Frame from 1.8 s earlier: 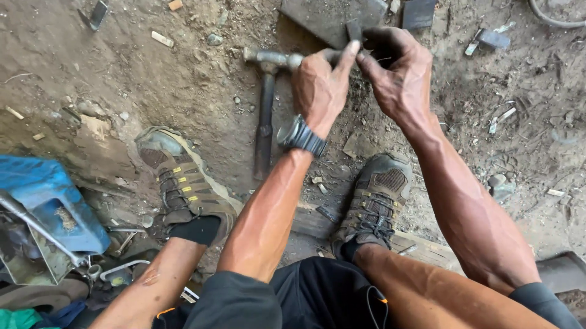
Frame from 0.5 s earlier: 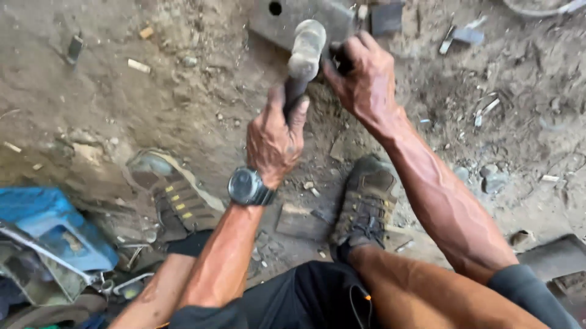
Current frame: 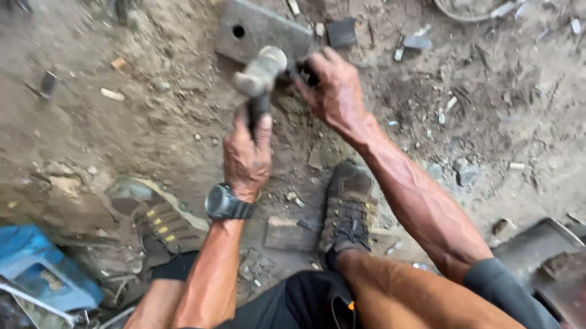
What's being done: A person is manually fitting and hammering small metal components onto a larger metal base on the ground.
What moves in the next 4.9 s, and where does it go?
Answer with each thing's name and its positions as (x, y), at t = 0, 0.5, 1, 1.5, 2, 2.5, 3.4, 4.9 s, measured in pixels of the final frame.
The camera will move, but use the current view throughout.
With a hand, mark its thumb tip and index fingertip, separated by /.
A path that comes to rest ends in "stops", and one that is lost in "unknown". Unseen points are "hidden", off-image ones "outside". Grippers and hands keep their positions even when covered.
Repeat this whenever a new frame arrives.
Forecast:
hammer with dark handle: (257, 102) (197, 142) stops
dark folded metal clip: (297, 71) (436, 75) (427, 69) (418, 62) (409, 56) stops
bluish U-shaped metal clip: hidden (112, 13) (103, 17) (222, 76) (264, 94) (268, 92) (274, 97) (283, 61)
flat dark metal plate: (341, 33) (341, 33) (339, 32) (317, 50) (293, 104) (290, 94) hidden (274, 61)
left hand: (265, 121)/(257, 106) (181, 92)/(183, 102) (129, 0)/(137, 13) (218, 83)/(218, 70) (266, 102)/(258, 92) (282, 102)/(269, 93) (288, 101)/(268, 73) (282, 67)/(276, 40)
right hand: (295, 72)/(307, 70) (408, 73)/(427, 54) (351, 44)/(344, 10) (316, 69)/(326, 49) (306, 106)/(294, 101) (303, 90)/(291, 86) (279, 98)/(279, 88) (276, 78)/(283, 53)

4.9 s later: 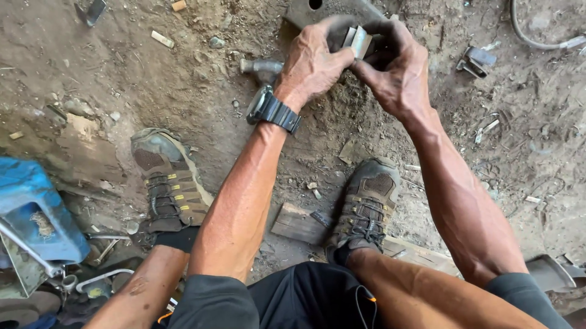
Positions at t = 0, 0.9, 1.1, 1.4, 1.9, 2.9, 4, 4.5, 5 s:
hammer with dark handle: (264, 78) (273, 97) (275, 106) (310, 95) (369, 75) (336, 49) (331, 68) (346, 59) (328, 66)
bluish U-shaped metal clip: (360, 41) (366, 30) (366, 33) (358, 36) (358, 32) (357, 24) (352, 45) stops
flat dark metal plate: (350, 39) (377, 73) (377, 73) (377, 73) (377, 73) (377, 73) hidden hidden hidden
left hand: (352, 49)/(350, 20) (278, 126)/(257, 121) (282, 132)/(269, 135) (314, 129)/(303, 126) (348, 104)/(324, 88) (321, 84)/(309, 77) (323, 100)/(308, 99) (334, 90)/(315, 94) (321, 95)/(310, 100)
right hand: (350, 57)/(365, 33) (364, 50)/(381, 23) (367, 49)/(378, 32) (363, 49)/(373, 45) (369, 45)/(370, 33) (362, 48)/(375, 45) (359, 44)/(368, 47) (355, 44)/(369, 54) (358, 48)/(372, 51)

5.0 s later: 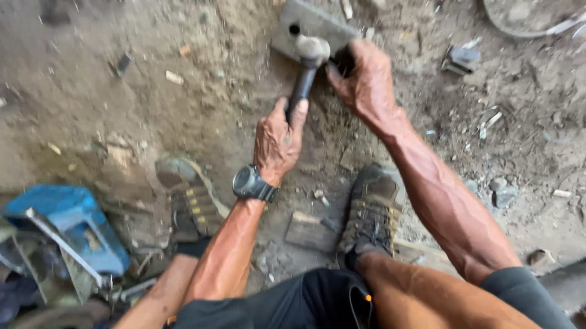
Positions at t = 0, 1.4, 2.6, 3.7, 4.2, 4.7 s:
hammer with dark handle: (304, 82) (258, 121) stops
bluish U-shaped metal clip: (335, 60) (312, 64) (330, 78) (334, 90) (338, 88) (348, 83)
flat dark metal plate: hidden (360, 74) (340, 77) (324, 90) (324, 84) (329, 96)
left hand: (303, 108)/(300, 113) (308, 73)/(309, 51) (333, 87)/(329, 66) (329, 105)/(327, 77) (316, 87)/(319, 73) (320, 93)/(327, 82)
right hand: (338, 61)/(350, 62) (368, 79)/(354, 59) (338, 85)/(330, 64) (338, 78)/(336, 77) (337, 77)/(346, 77) (346, 72)/(348, 67)

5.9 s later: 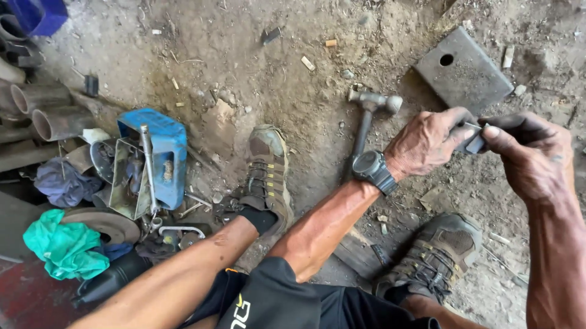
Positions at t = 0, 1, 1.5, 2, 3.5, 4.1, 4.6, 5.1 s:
bluish U-shaped metal clip: (477, 143) (487, 104) (498, 98) (496, 121) (536, 140) (495, 148) (487, 122) (471, 104)
flat dark metal plate: (469, 130) hidden hidden hidden (487, 164) (487, 163) (474, 120) (478, 110)
left hand: (476, 127)/(474, 124) (469, 98)/(471, 92) (477, 116)/(482, 103) (491, 145)/(501, 103) (481, 158)/(474, 161) (486, 158)/(490, 138) (469, 125)/(467, 115) (372, 144)/(356, 136)
right hand: (486, 132)/(491, 127) (476, 112)/(496, 91) (483, 112)/(503, 89) (487, 130)/(495, 114) (545, 126)/(541, 113) (500, 137)/(495, 128) (474, 134)/(491, 111) (462, 105)/(476, 102)

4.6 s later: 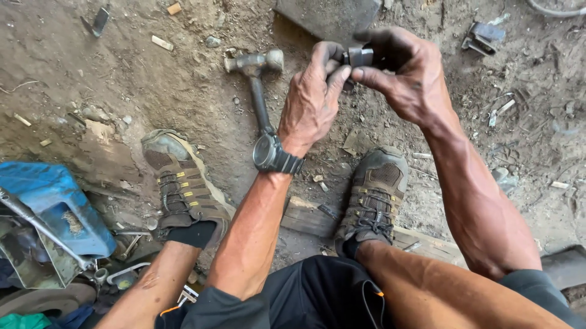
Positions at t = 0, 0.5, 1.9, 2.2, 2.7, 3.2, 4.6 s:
hammer with dark handle: (259, 99) (260, 98) (281, 19) (282, 28) (261, 19) (262, 29) (271, 11)
bluish U-shaped metal clip: (359, 57) (345, 38) (317, 1) (317, 8) outside outside outside
flat dark metal plate: (347, 58) (354, 42) hidden hidden hidden hidden hidden
left hand: (344, 65)/(340, 54) (276, 113)/(256, 111) (293, 61)/(267, 18) (292, 61)/(267, 20) (280, 60)/(253, 17) (277, 67)/(253, 24) (280, 51)/(254, 3)
right hand: (350, 74)/(359, 42) (338, 42)/(348, 34) (290, 8)/outside (287, 8)/outside (296, 6)/outside (302, 4)/outside outside

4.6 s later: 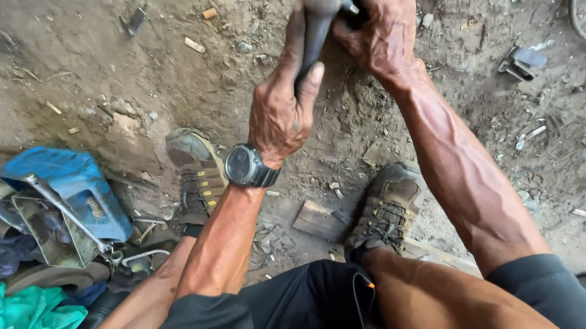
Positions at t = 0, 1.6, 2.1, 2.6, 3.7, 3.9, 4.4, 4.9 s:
hammer with dark handle: (314, 38) (305, 35) (312, 30) (314, 44) (263, 98) stops
bluish U-shaped metal clip: (350, 6) (344, 12) (346, 11) (348, 11) (373, 15) (389, 26) (390, 65) (379, 51)
flat dark metal plate: hidden hidden hidden hidden hidden (373, 49) (384, 54) (445, 83)
left hand: (313, 69)/(293, 22) (305, 67)/(284, 24) (309, 63)/(294, 17) (314, 69)/(295, 24) (312, 89)/(301, 70) (361, 67)/(349, 28) (378, 81)/(369, 57) (375, 42)/(371, 24)
right hand: (332, 12)/outside (346, 23)/(339, 9) (323, 14)/(341, 4) (318, 17)/(352, 14) (358, 31)/(364, 26) (380, 47)/(373, 29) (385, 86)/(374, 61) (440, 96)/(448, 65)

